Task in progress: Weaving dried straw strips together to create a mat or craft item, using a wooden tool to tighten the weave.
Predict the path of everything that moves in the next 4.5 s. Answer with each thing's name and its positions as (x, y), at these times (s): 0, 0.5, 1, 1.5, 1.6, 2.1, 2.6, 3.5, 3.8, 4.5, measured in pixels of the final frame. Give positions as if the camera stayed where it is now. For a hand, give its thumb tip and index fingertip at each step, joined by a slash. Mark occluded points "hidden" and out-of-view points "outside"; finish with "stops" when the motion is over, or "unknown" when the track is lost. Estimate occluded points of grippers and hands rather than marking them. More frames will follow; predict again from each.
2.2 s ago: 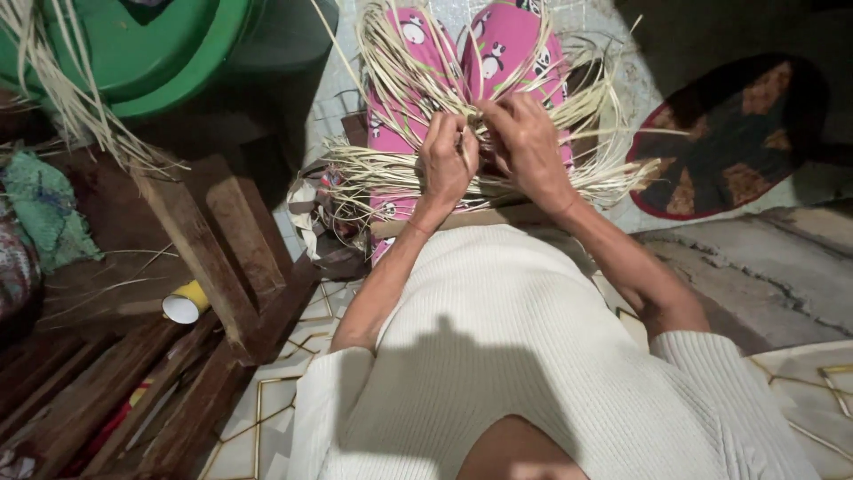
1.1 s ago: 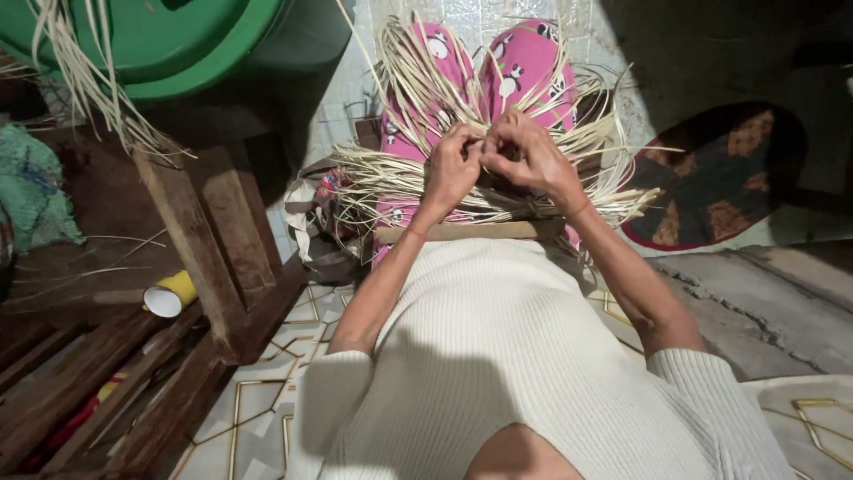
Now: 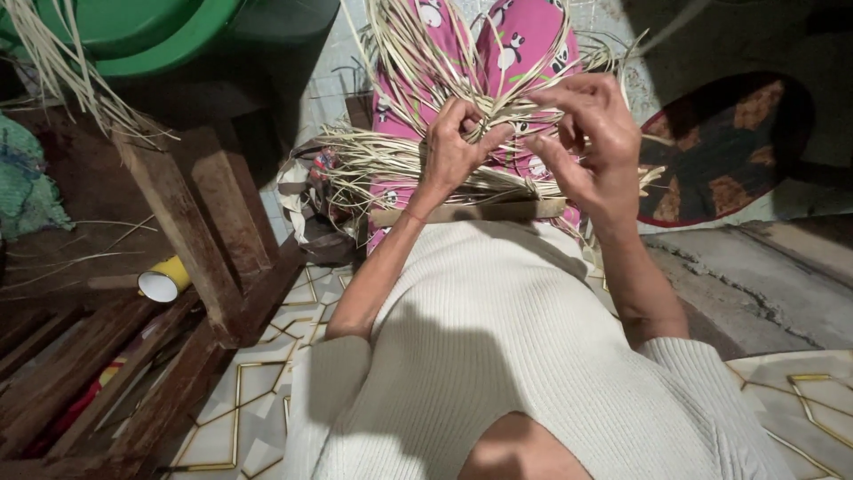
woven straw piece with loose ends: (482, 115) (484, 114) (482, 113) (480, 111) (480, 111) (459, 94) (450, 107) (446, 106) (433, 105) (451, 126)
left hand: (507, 130)/(479, 129) (479, 121)/(474, 130) (481, 124)/(477, 123) (479, 127)/(477, 127) (479, 127)/(476, 128) (470, 116)/(476, 116) (444, 123)/(446, 124) (442, 122)/(438, 123) (426, 127)/(428, 127) (435, 130)/(434, 136)
right hand: (528, 135)/(532, 103) (524, 105)/(524, 100) (492, 129)/(490, 113) (488, 116)/(494, 115) (489, 120)/(496, 118) (457, 120)/(464, 115) (454, 137)/(453, 114) (452, 133)/(445, 112) (439, 134)/(432, 103) (450, 168)/(463, 172)

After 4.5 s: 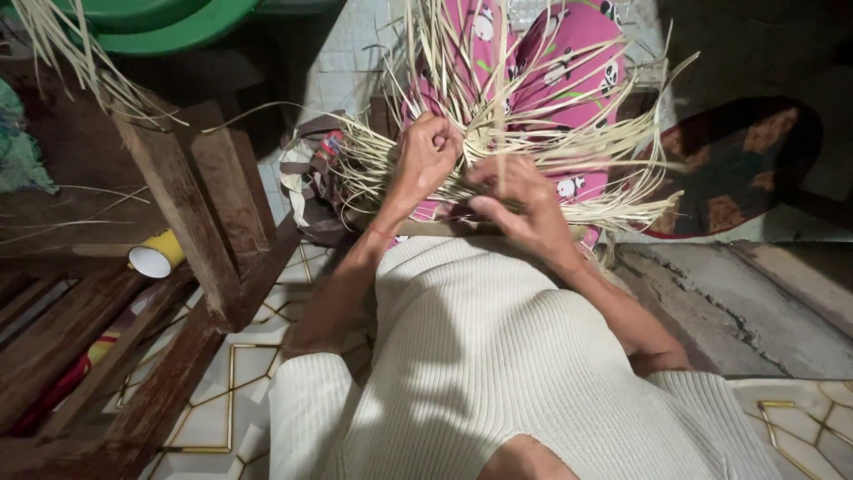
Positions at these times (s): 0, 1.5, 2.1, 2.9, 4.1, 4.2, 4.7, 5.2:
woven straw piece with loose ends: (472, 139) (493, 156) (491, 156) (481, 157) (481, 149) (475, 152) (466, 161) (465, 166)
left hand: (454, 141)/(452, 147) (500, 173)/(488, 173) (482, 172)/(489, 163) (469, 159)/(467, 165) (469, 154)/(471, 155) (462, 155)/(466, 157) (448, 162)/(454, 163) (442, 163)/(453, 162)
right hand: (472, 194)/(484, 198) (497, 184)/(505, 185) (490, 161)/(496, 157) (653, 184)/(618, 167) (496, 144)/(490, 125) (484, 145)/(478, 139) (455, 142)/(460, 141) (455, 146)/(458, 143)

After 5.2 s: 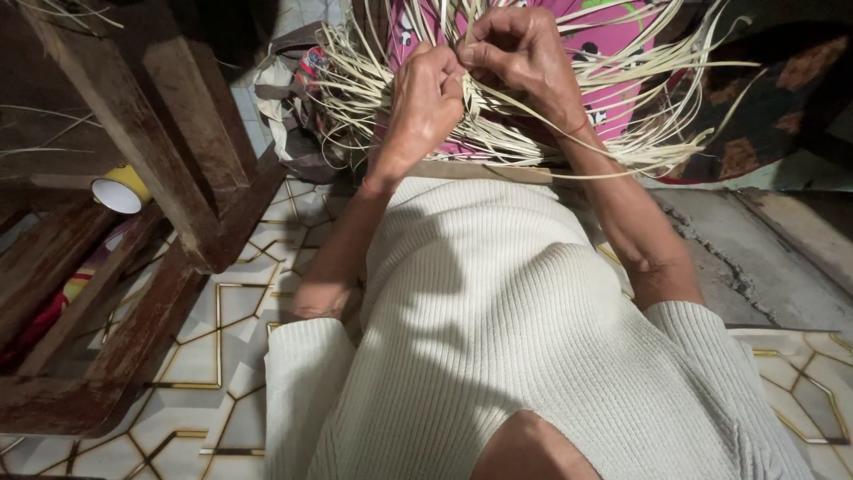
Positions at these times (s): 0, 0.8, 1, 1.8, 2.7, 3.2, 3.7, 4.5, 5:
woven straw piece with loose ends: (471, 85) (479, 92) (482, 88) (497, 90) (490, 80) (486, 84) (495, 81) stops
left hand: (442, 83)/(455, 82) (465, 93)/(458, 97) (469, 94)/(470, 92) (483, 101)/(483, 101) (480, 92)/(479, 89) (479, 91)/(474, 97) (477, 93)/(476, 99) (480, 87)/(480, 92) (481, 77)/(478, 79)
right hand: (460, 57)/(465, 52) (489, 114)/(493, 128) (488, 115)/(490, 120) (527, 79)/(522, 81) (490, 77)/(497, 66) (514, 112)/(513, 124) (575, 47)/(584, 16) (496, 93)/(493, 66) (653, 102)/(659, 119)

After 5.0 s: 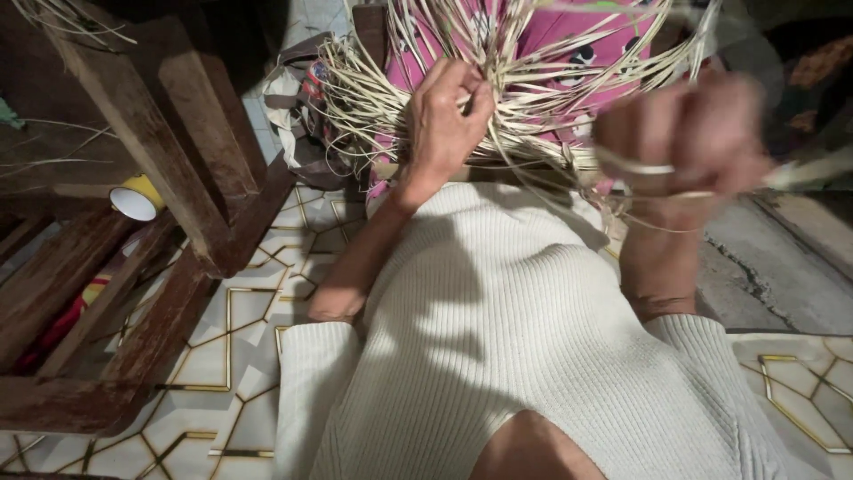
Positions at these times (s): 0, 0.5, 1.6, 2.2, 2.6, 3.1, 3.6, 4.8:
woven straw piece with loose ends: (490, 85) (489, 89) (498, 99) (500, 96) (503, 103) (509, 96) (505, 93) (494, 98)
left hand: (480, 85)/(477, 87) (484, 61)/(471, 59) (480, 97)/(481, 102) (483, 99)/(485, 100) (484, 105)/(485, 107) (491, 96)/(491, 103) (490, 91)/(491, 91) (479, 98)/(486, 100)
right hand: (647, 106)/(654, 122) (559, 174)/(569, 173) (508, 123)/(514, 125) (526, 56)/(528, 73) (515, 119)/(524, 120) (601, 107)/(591, 82) (544, 154)/(550, 145) (504, 96)/(499, 82)

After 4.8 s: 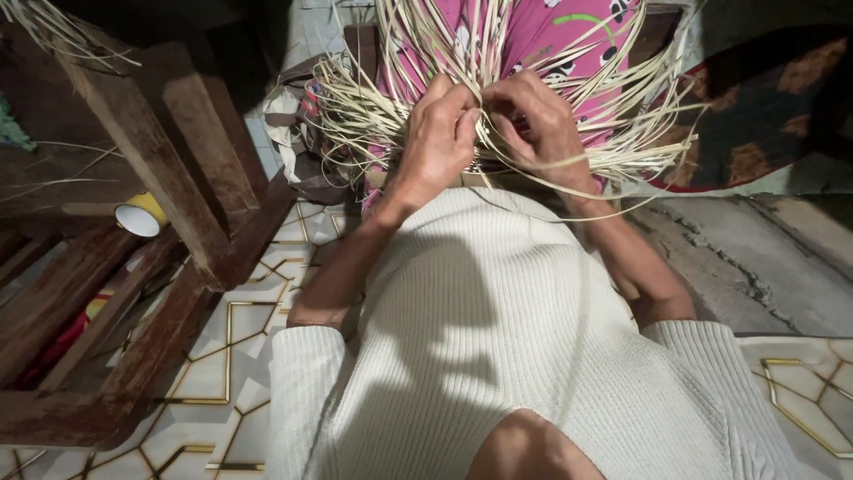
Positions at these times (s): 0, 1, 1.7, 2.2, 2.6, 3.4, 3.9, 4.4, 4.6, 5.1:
woven straw piece with loose ends: (482, 109) (490, 108) (487, 106) (486, 117) (470, 106) (440, 97) (464, 95) (471, 76) (473, 70) (463, 62)
left hand: (469, 111)/(475, 111) (477, 118)/(480, 114) (475, 114)/(490, 100) (478, 115)/(480, 114) (462, 113)/(467, 113) (414, 46)/(418, 62) (462, 69)/(448, 87) (462, 49)/(454, 75) (472, 42)/(457, 58) (509, 52)/outside
right hand: (491, 107)/(486, 94) (504, 86)/(509, 94) (491, 95)/(502, 100) (480, 155)/(490, 116) (545, 181)/(551, 192) (480, 138)/(459, 96) (509, 141)/(488, 92) (822, 71)/outside (814, 77)/outside (698, 107)/(702, 103)

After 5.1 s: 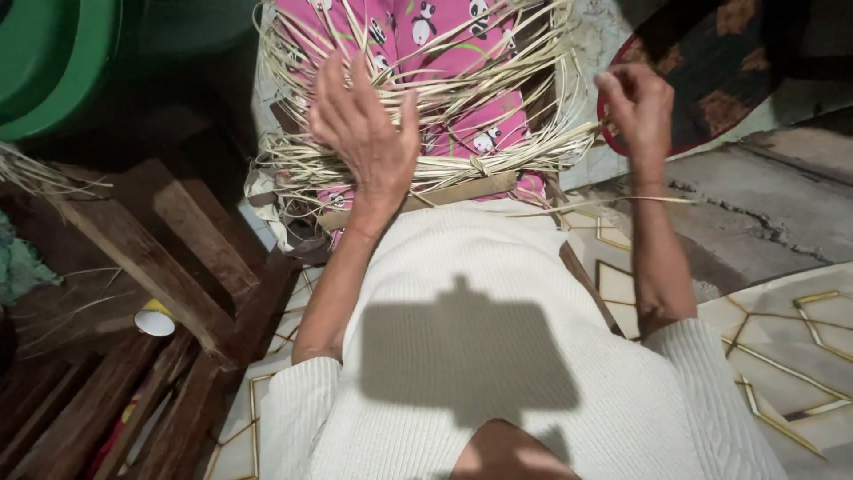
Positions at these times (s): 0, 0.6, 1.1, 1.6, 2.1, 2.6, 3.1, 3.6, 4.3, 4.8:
woven straw piece with loose ends: (373, 107) (376, 103) (373, 100) (367, 93) (356, 105) stops
flat wooden stick tool: (424, 200) (424, 200) (424, 200) (424, 200) (424, 200) (424, 200) (424, 200) (424, 202) (552, 169) (588, 41)
single long straw strip: hidden (609, 103) (697, 85) (718, 67) (572, 34) (612, 60) (717, 15) hidden hidden hidden
left hand: (412, 86)/(357, 55) (470, 95)/(438, 53) (468, 95)/(442, 58) (479, 82)/(466, 48) (522, 123)/(529, 131) (427, 75)/(442, 50) (400, 75)/(406, 45) (421, 86)/(423, 58) (427, 80)/(438, 70) (435, 77)/(451, 56)
right hand: (602, 82)/(607, 77) (620, 112)/(612, 116) (727, 61)/(735, 57) outside (561, 95)/(551, 95) (810, 35)/(818, 20) unknown

